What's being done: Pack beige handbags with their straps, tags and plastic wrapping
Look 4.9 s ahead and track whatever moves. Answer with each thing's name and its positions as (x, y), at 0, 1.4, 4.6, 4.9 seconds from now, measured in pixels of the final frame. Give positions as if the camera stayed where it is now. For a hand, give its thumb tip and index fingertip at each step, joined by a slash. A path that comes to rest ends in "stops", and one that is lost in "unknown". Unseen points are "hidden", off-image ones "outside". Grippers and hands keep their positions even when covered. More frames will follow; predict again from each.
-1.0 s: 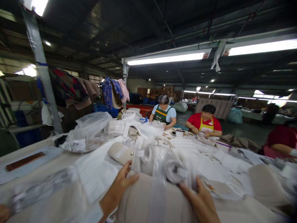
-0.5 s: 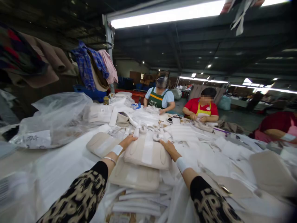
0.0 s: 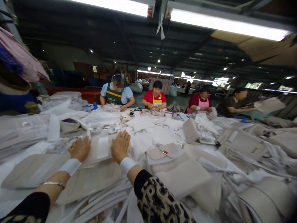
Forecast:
beige handbag with wrapped coiled straps: (175, 170) (178, 176) hidden hidden

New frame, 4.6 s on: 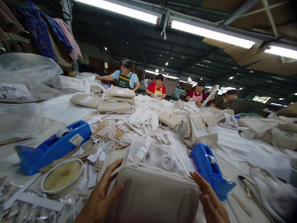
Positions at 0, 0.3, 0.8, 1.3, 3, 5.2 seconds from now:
beige handbag with wrapped coiled straps: (157, 191) (148, 194) (140, 190) (136, 203) (130, 191) (157, 194)
left hand: (120, 181)/(120, 161) (132, 181)/(129, 153) (129, 186)/(125, 166) (126, 195)/(125, 174) (120, 202)/(120, 183) (130, 183)/(122, 168)
right hand: (202, 192)/(196, 176) (165, 171)/(160, 164) (144, 167)/(132, 157) (137, 170)/(130, 160) (138, 188)/(134, 166) (198, 188)/(189, 168)

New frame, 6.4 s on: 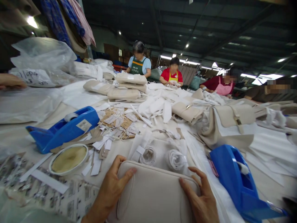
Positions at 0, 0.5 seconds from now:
left hand: (135, 167)/(127, 166) (132, 171)/(125, 172)
right hand: (184, 179)/(190, 170) (182, 185)/(189, 178)

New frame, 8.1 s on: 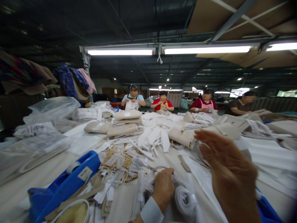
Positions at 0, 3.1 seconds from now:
right hand: (204, 149)/(205, 137) (143, 136)/(140, 133)

